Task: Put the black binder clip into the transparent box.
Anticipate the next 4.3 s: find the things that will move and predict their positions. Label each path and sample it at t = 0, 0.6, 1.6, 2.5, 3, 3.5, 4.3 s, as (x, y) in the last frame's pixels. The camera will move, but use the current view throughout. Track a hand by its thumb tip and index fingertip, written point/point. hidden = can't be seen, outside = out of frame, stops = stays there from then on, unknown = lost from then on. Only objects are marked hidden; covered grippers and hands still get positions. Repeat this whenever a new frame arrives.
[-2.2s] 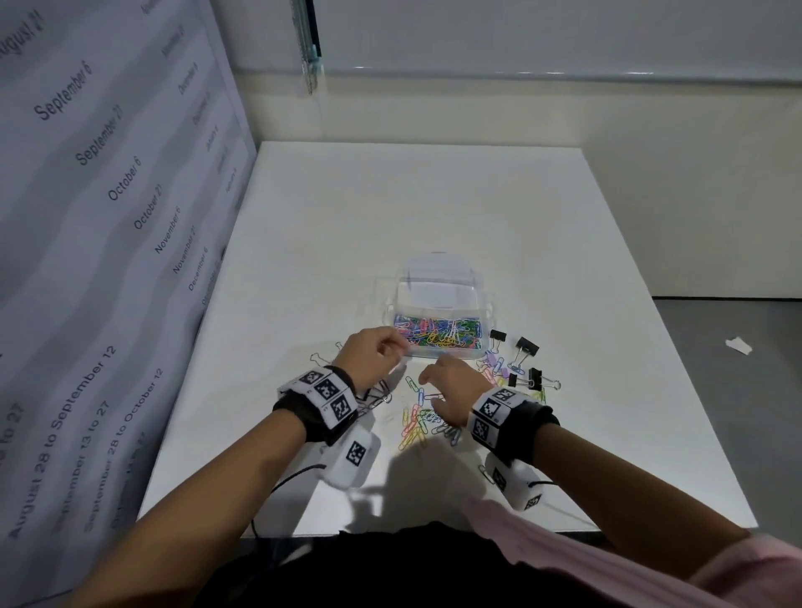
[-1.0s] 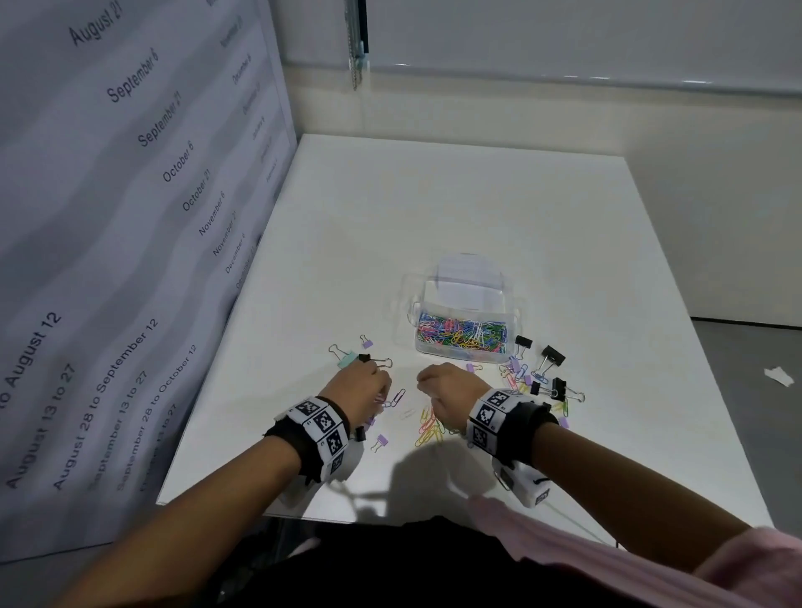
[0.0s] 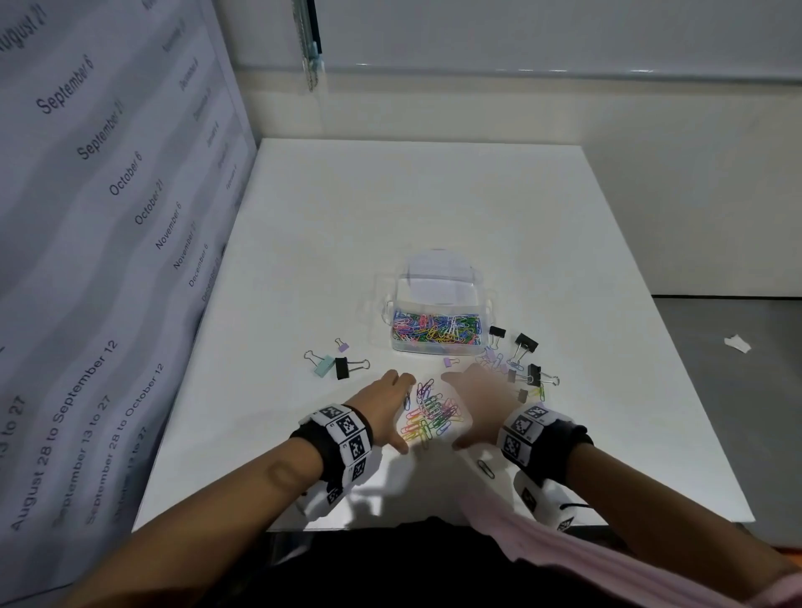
left hand: (406, 451)/(412, 383) (408, 389)/(416, 387) (417, 311)/(423, 319) (420, 404)/(421, 392) (409, 387)/(414, 389) (404, 365)/(415, 366) (398, 333)/(418, 321)
right hand: (451, 447)/(444, 375) (467, 381)/(451, 385) (431, 436)/(432, 378) (472, 317)/(459, 316) (449, 440)/(444, 376) (459, 407)/(449, 410) (444, 332)/(451, 344)

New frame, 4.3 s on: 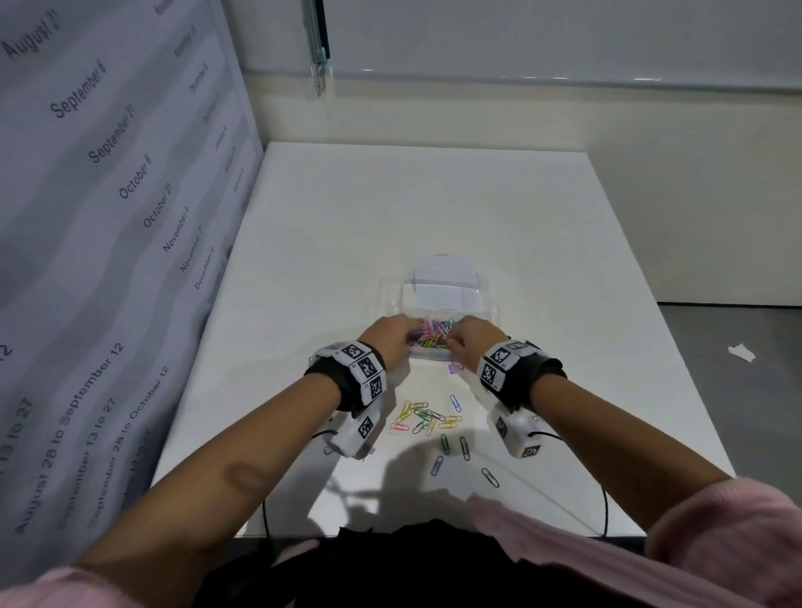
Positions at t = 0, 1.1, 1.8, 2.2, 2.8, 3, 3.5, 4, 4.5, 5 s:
bunch of colored paper clips: (422, 416) (422, 416) (466, 453) (453, 463) (487, 361) (471, 356) hidden hidden hidden hidden
left hand: (403, 339)/(424, 327) (409, 425)/(410, 399) (437, 445)/(431, 408) (422, 419)/(423, 413) (419, 372)/(420, 372) (427, 334)/(429, 330) (431, 338)/(442, 337) (422, 416)/(430, 386) (427, 457)/(436, 418) (418, 442)/(425, 419)
right hand: (449, 338)/(456, 351) (460, 368)/(454, 337) (440, 442)/(437, 407) (452, 430)/(448, 423) (478, 333)/(468, 330) (483, 337)/(466, 337) (488, 404)/(474, 389) (493, 400)/(479, 381) (475, 426)/(461, 410) (468, 442)/(455, 427)

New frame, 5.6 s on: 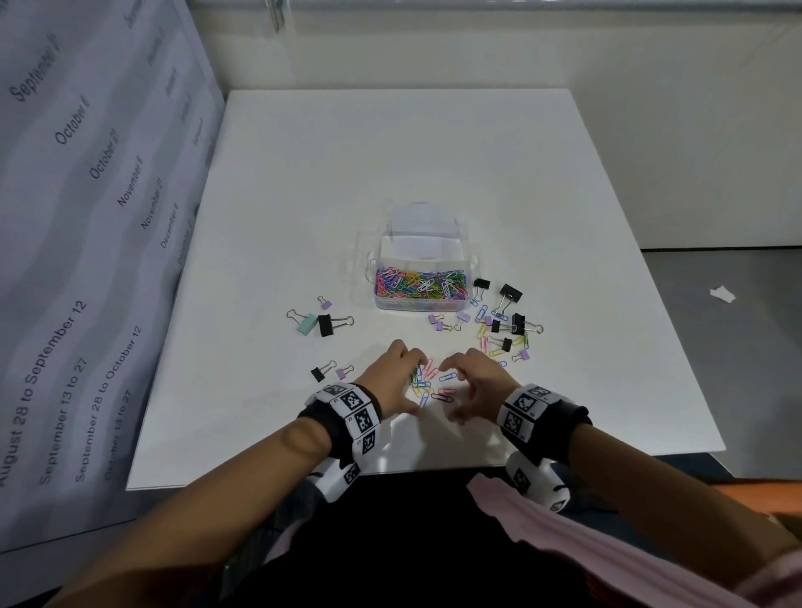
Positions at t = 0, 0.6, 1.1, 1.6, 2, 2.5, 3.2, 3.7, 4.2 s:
bunch of colored paper clips: (432, 382) (425, 359) (428, 362) (428, 362) (430, 361) (445, 360) hidden hidden (445, 274)
left hand: (422, 412)/(425, 360) (413, 399)/(411, 349) (424, 385)/(423, 330) (414, 367)/(417, 347) (415, 371)/(416, 349) (411, 359)/(412, 354) (406, 310)/(406, 314) (410, 290)/(418, 286) (401, 348)/(401, 349)
right hand: (450, 418)/(441, 368) (425, 364)/(422, 360) (446, 279)/(438, 276) (438, 387)/(439, 340) (426, 376)/(427, 355) (443, 371)/(436, 365) (454, 370)/(450, 366) (460, 368)/(455, 367) (446, 284)/(437, 272)

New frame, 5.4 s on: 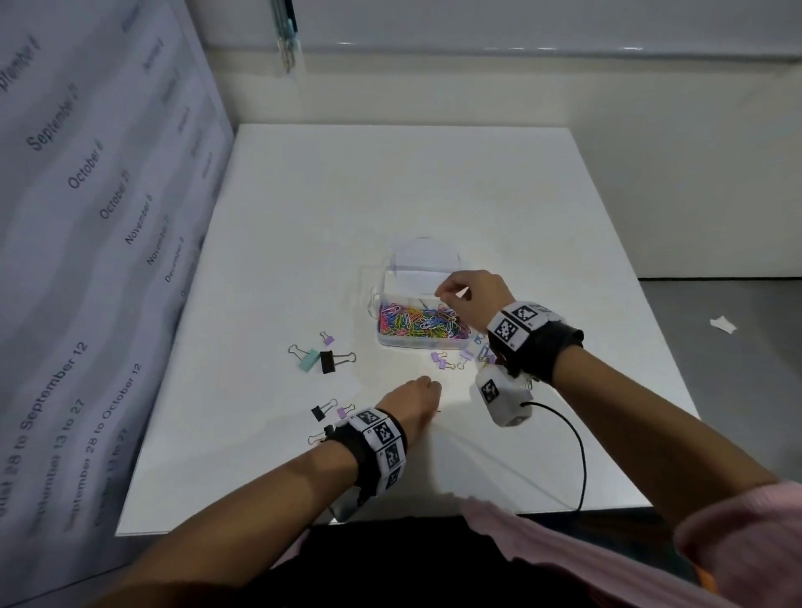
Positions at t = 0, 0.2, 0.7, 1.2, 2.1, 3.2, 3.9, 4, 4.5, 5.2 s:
small black binder clip: (512, 389) (512, 389) (512, 389) (512, 389) (512, 389) (512, 389) (512, 389) (512, 389) (536, 393) (567, 398)
left hand: (424, 405)/(428, 403) (425, 382)/(432, 385) (417, 315)/(426, 309) (417, 371)/(417, 373) (454, 387)/(460, 384) (424, 333)/(427, 321) (449, 369)/(456, 355) (463, 387)/(471, 369) (482, 396)/(480, 387) (466, 380)/(480, 368)
right hand: (448, 293)/(438, 297) (485, 308)/(471, 312) (493, 347)/(481, 345) (489, 350)/(484, 353) (492, 348)/(484, 349) (467, 324)/(457, 328) (506, 347)/(493, 344) (517, 371)/(502, 368) (516, 402)/(510, 394) (556, 404)/(560, 390)

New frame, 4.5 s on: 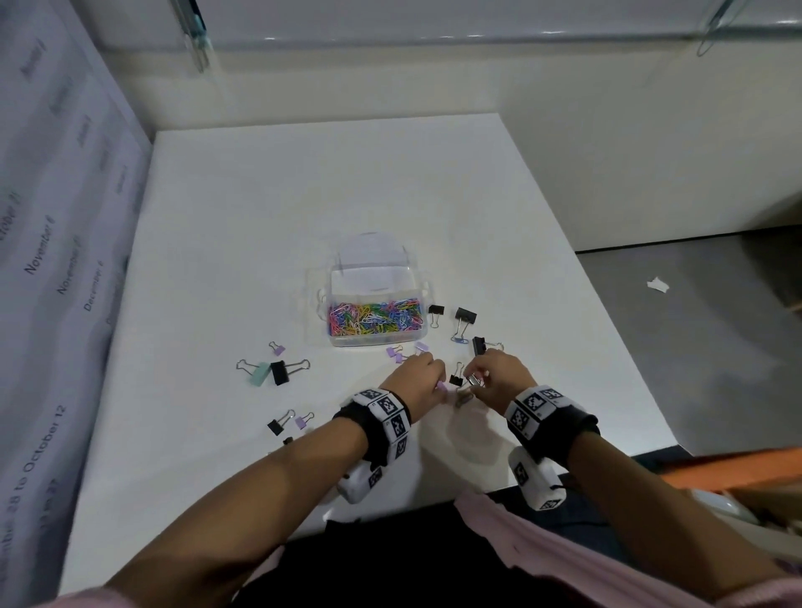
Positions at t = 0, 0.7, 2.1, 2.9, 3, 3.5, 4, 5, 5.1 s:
small black binder clip: (492, 375) (519, 374) (520, 375) (520, 375) (520, 375) (520, 375) hidden hidden hidden
left hand: (440, 383)/(438, 375) (422, 370)/(436, 357) (442, 387)/(445, 367) (445, 404)/(448, 386) (446, 404)/(448, 392) (415, 386)/(416, 383) (385, 354)/(387, 356) (391, 390)/(411, 361) (393, 395)/(408, 359)
right hand: (473, 385)/(467, 377) (511, 381)/(514, 367) (466, 430)/(460, 396) (465, 426)/(463, 412) (466, 419)/(462, 409) (464, 394)/(464, 392) (416, 294)/(407, 293) (437, 376)/(428, 386) (432, 341)/(424, 348)

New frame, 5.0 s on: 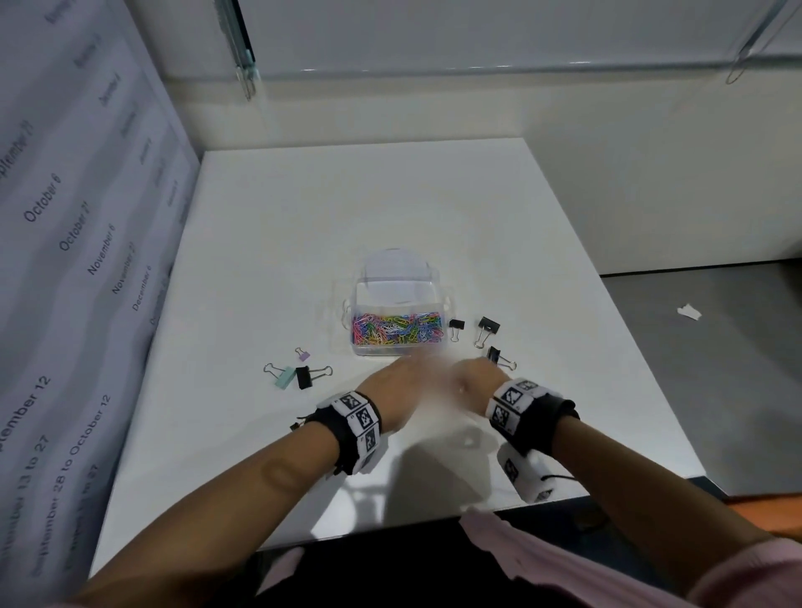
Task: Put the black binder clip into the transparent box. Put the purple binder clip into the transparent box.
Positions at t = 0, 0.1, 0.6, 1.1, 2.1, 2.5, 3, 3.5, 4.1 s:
mint green binder clip: (284, 377) (284, 377) (284, 377) (284, 377) (284, 377) (357, 369) (369, 380) (371, 382) hidden
large black binder clip: (303, 377) (303, 377) (303, 377) (304, 377) (365, 392) (382, 376) (388, 396) (388, 396) (384, 405)
large black binder clip: (489, 325) (489, 325) (489, 324) (445, 363) (411, 369) (408, 367) hidden hidden hidden
large black binder clip: (494, 356) (494, 356) (494, 356) (450, 375) (423, 383) (422, 382) (405, 404) stops
small black binder clip: (456, 323) (456, 323) (456, 323) (456, 323) (456, 323) (456, 323) (456, 326) (448, 386) hidden
small black binder clip: (469, 385) (469, 385) (469, 385) (469, 385) (469, 385) (411, 398) (407, 421) (407, 421) hidden
small black binder clip: (315, 431) (315, 431) (315, 431) (315, 431) (315, 431) (382, 422) (381, 421) (381, 421) hidden
small black binder clip: (309, 447) (309, 447) (309, 447) (309, 447) (321, 456) (395, 419) (402, 436) (402, 436) hidden
small purple binder clip: hidden hidden hidden (332, 451) (335, 456) (368, 457) (368, 457) hidden hidden
left hand: (410, 400)/(431, 373) (411, 406)/(428, 371) (384, 389)/(394, 382) (325, 411)/(308, 355) (316, 470)/(311, 440) (393, 434)/(380, 385) (384, 437)/(382, 374) (377, 459)/(364, 373) (384, 418)/(388, 381)
right hand: (455, 389)/(446, 398) (452, 353)/(444, 361) (489, 332)/(487, 313) (452, 387)/(438, 360) (501, 410)/(508, 395) (416, 408)/(419, 364) (470, 357)/(457, 317) (423, 428)/(425, 373) (400, 431)/(401, 400)

